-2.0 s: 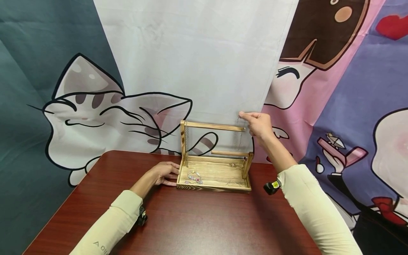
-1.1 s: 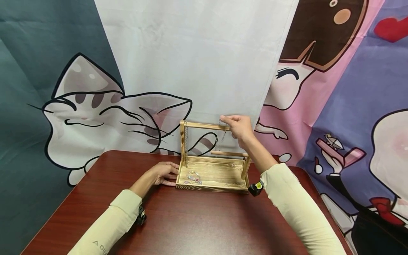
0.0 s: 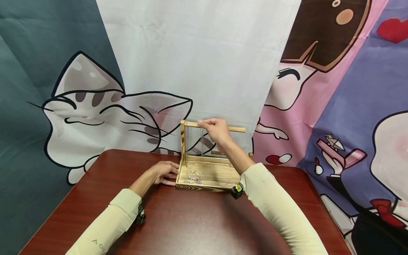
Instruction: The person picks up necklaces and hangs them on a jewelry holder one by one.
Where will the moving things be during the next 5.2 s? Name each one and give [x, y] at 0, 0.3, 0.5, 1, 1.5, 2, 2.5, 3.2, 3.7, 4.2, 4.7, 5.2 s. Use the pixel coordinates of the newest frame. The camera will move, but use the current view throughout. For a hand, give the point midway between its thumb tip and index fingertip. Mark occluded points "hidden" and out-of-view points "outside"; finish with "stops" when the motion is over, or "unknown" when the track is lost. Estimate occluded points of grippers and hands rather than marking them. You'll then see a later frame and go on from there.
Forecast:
thin silver necklace: [201, 139] [194, 139] stops
necklace with pastel beads: [193, 178] [193, 178] [193, 178] [193, 178] [193, 178] [193, 178] [193, 178] [193, 178] [191, 181] [191, 179] [195, 180] [202, 179]
right hand: [197, 123] [192, 124] [191, 125] [191, 130] [194, 134] [194, 138] [190, 151] [186, 167] [186, 182] [186, 188] [194, 181] [203, 174]

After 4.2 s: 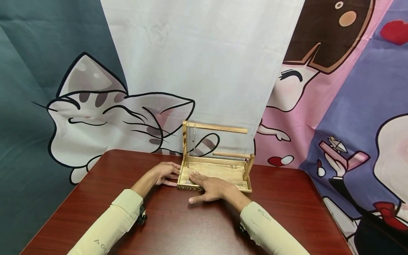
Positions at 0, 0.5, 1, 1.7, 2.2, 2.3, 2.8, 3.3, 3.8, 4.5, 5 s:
necklace with pastel beads: [193, 180] [196, 181] [204, 180] [207, 179] [208, 178] stops
right hand: [188, 189] [195, 181] [205, 175] [211, 168] [217, 168] [217, 168] [217, 170] [218, 171] [218, 169] [214, 167] [212, 166]

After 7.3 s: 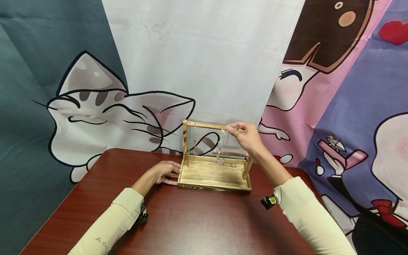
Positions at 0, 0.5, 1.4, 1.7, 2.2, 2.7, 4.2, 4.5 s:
necklace with pastel beads: [222, 147] [223, 141] [234, 131] [241, 132] [250, 133] [248, 135] [229, 137] [225, 137]
right hand: [226, 129] [228, 121] [241, 107] [248, 110] [257, 113] [253, 117] [234, 119] [229, 120]

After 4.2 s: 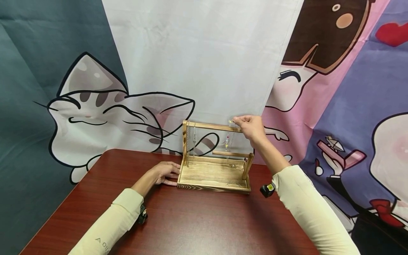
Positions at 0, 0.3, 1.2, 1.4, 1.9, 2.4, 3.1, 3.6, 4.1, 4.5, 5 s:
necklace with pastel beads: [229, 137] [224, 138] [212, 139] [208, 141] [202, 141] stops
right hand: [233, 120] [229, 121] [215, 121] [211, 122] [204, 122] [201, 123] [203, 128] [207, 136] [209, 145] [208, 154] [206, 163]

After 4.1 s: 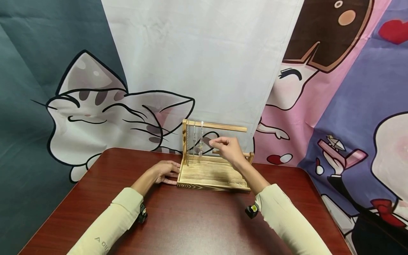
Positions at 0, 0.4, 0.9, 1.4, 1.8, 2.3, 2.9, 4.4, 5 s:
fine gold chain necklace: hidden hidden hidden hidden hidden [237, 183] [227, 177] [220, 171] [209, 170]
right hand: [209, 144] [208, 153] [206, 162] [211, 167] [215, 168] [215, 170] [204, 164] [200, 168] [207, 170]

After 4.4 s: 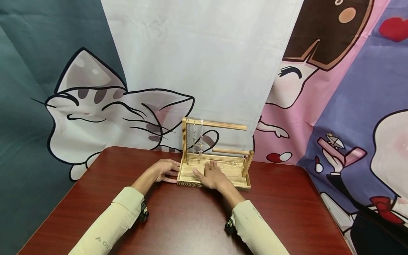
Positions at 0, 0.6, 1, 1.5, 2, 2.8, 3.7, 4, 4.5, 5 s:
fine gold chain necklace: [220, 169] [209, 168] stops
right hand: [200, 167] [206, 169] [206, 170] [203, 171] [211, 170] [210, 169] [212, 170] [210, 170] [211, 173] [207, 172]

